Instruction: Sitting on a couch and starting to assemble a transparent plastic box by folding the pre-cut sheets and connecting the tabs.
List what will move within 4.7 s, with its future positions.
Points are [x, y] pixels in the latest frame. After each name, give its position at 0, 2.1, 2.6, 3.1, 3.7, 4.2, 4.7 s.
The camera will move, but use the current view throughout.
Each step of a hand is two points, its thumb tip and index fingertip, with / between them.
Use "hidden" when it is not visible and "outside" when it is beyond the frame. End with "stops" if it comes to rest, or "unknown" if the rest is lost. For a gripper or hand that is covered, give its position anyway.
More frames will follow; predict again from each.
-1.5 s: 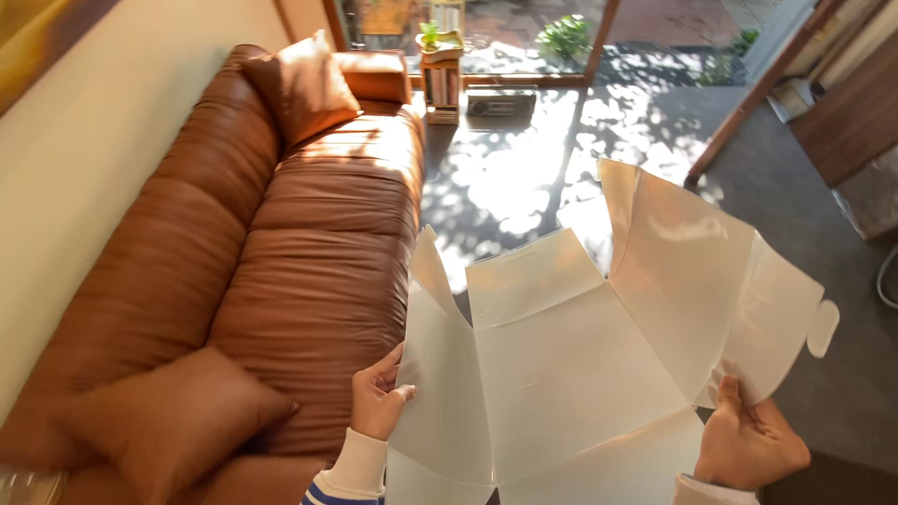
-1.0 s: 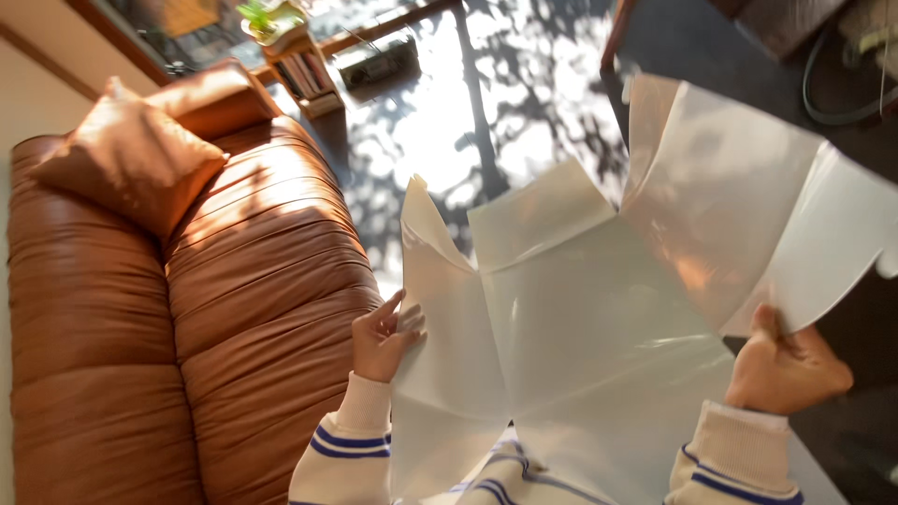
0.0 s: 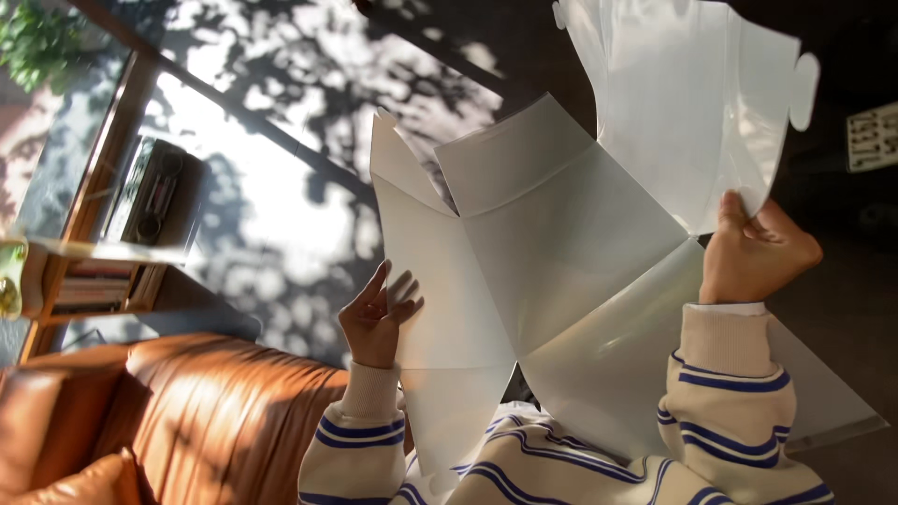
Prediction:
translucent pre-cut plastic box sheet: [571, 255] [538, 384] [474, 467] [352, 500] outside outside outside
translucent pre-cut plastic box sheet: [568, 252] [551, 366] [500, 410] [371, 412] [253, 504] [275, 472] [272, 471]
left hand: [415, 312]/[388, 270] [389, 425]/[373, 394] outside/[317, 476] outside outside outside outside
right hand: [732, 198]/[725, 223] [690, 395]/[678, 398] unknown

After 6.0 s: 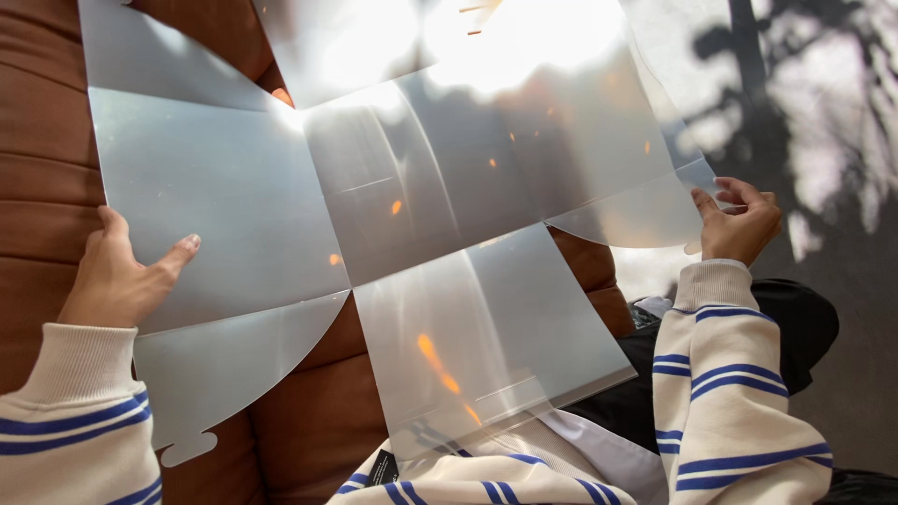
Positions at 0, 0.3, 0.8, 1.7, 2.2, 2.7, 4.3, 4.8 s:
translucent pre-cut plastic box sheet: [435, 178] [453, 175] [457, 175] [693, 233] outside [880, 491] outside [730, 475]
translucent pre-cut plastic box sheet: [421, 175] [431, 175] [425, 175] [410, 189] [755, 403] stops
left hand: [195, 245]/[100, 214] [194, 241]/[104, 211] [182, 221]/[121, 191] [200, 210]/[141, 191] [553, 226]/[558, 208] [732, 276]/[685, 239] [649, 232]/[652, 222] [691, 267]/[701, 261]
right hand: [693, 199]/[718, 186] [724, 191]/[729, 188] [646, 200]/[640, 183] outside outside outside outside unknown

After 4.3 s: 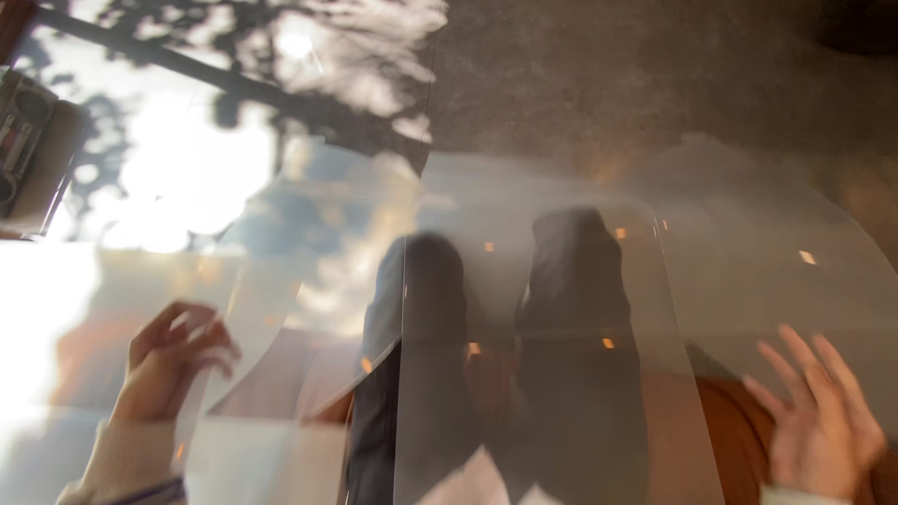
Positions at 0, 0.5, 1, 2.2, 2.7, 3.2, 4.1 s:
translucent pre-cut plastic box sheet: [533, 281] [538, 331] [561, 297] [526, 305] [520, 302] [521, 337] [546, 326]
left hand: [219, 336]/[214, 327] [307, 293]/[309, 280] [238, 274]/[234, 267] [722, 450]/[744, 388] [673, 404]/[691, 399] [709, 378]/[709, 385] [723, 378]/[725, 391]

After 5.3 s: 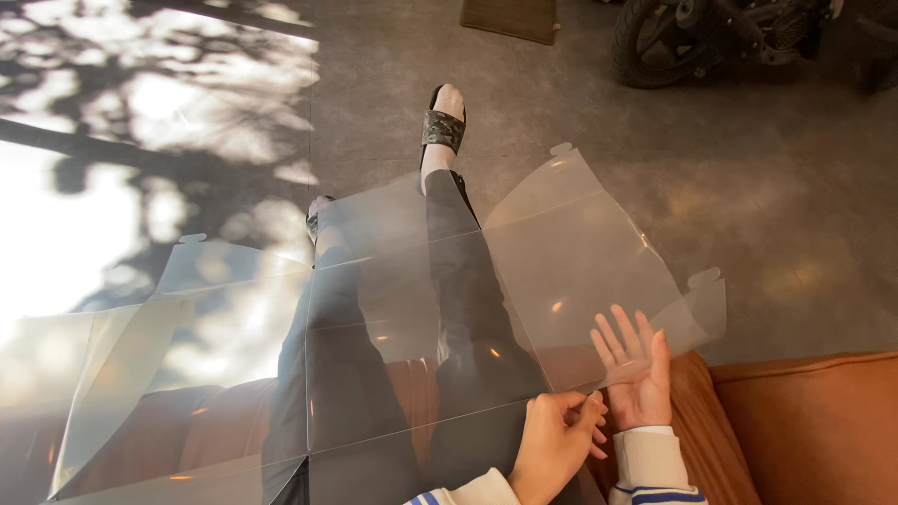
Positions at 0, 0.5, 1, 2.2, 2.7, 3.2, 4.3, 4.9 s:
translucent pre-cut plastic box sheet: [414, 337] [422, 334] [427, 328] [430, 318] [426, 320] [428, 325] [423, 323] [447, 324]
left hand: [600, 402]/[607, 429] [592, 373]/[598, 376] [585, 338]/[606, 374] [598, 359]/[599, 363] [648, 376]/[641, 369] [667, 391]/[652, 361] [618, 339]/[624, 364] [599, 331]/[613, 349]
right hand: [665, 339]/[640, 316] [650, 331]/[640, 319] [642, 306]/[649, 304] [758, 293]/[736, 274] [788, 325]/[736, 326] [783, 337]/[739, 338] [674, 329]/[650, 331] [690, 306]/[678, 285]

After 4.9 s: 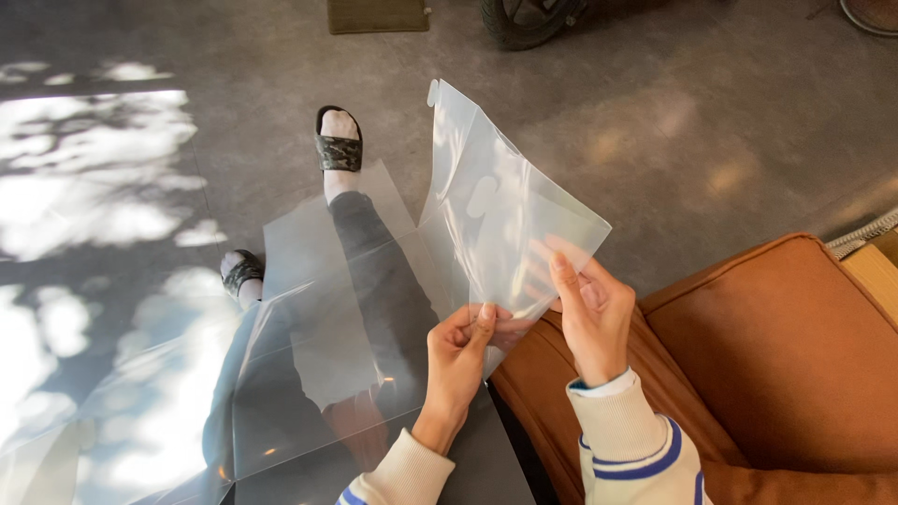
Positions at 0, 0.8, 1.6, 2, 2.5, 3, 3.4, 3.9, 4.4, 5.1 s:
translucent pre-cut plastic box sheet: [337, 358] [344, 352] [343, 345] [338, 350] [342, 347] [338, 344] [338, 347] [338, 347] [333, 351] [344, 339]
left hand: [492, 313]/[512, 325] [527, 336]/[524, 298] [518, 349]/[530, 304] [518, 343]/[537, 301] [500, 368]/[492, 301] [498, 386]/[496, 309] [505, 376]/[497, 309] [514, 391]/[517, 349] [488, 362]/[511, 346] [504, 355]/[514, 370]
right hand: [558, 265]/[551, 245] [561, 276]/[555, 263] [573, 256]/[594, 248] [566, 271]/[557, 260] [603, 273]/[577, 259] [543, 296]/[565, 289] [554, 304]/[555, 299] [556, 303]/[555, 293] [569, 314]/[572, 307] [581, 330]/[578, 325]

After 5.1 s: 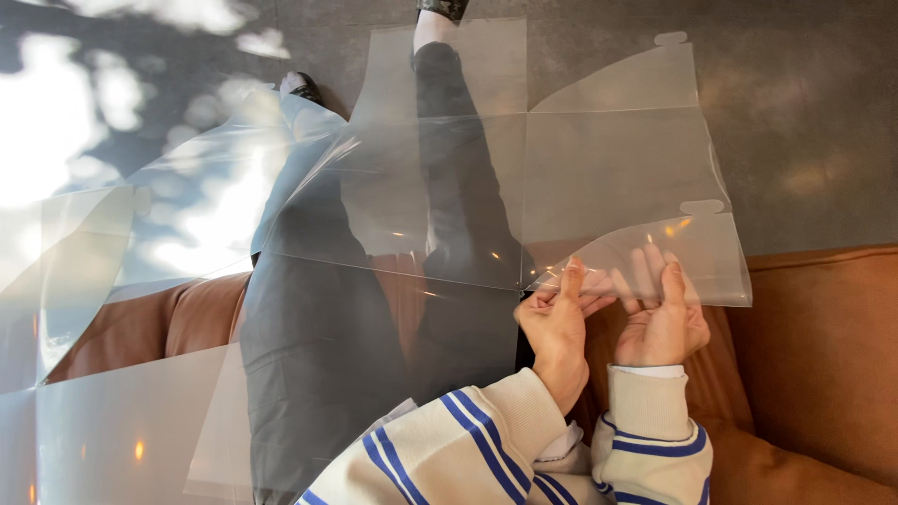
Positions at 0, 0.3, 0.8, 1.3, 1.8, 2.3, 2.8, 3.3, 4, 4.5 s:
left hand: [577, 267]/[580, 285] [573, 267]/[580, 284] [578, 272]/[584, 286] [649, 291]/[631, 293] [645, 289]/[626, 298] [646, 289]/[629, 303] [644, 293]/[630, 305] [635, 295]/[632, 295] [613, 287]/[618, 298] [571, 286]/[583, 290]
right hand: [673, 269]/[668, 264] [684, 266]/[667, 264] [709, 287]/[690, 282] [712, 290]/[710, 273] [734, 303]/[715, 289] [751, 316]/[718, 286] [757, 324]/[724, 297] [678, 305]/[675, 313] [680, 294]/[669, 286] [643, 294]/[644, 297]

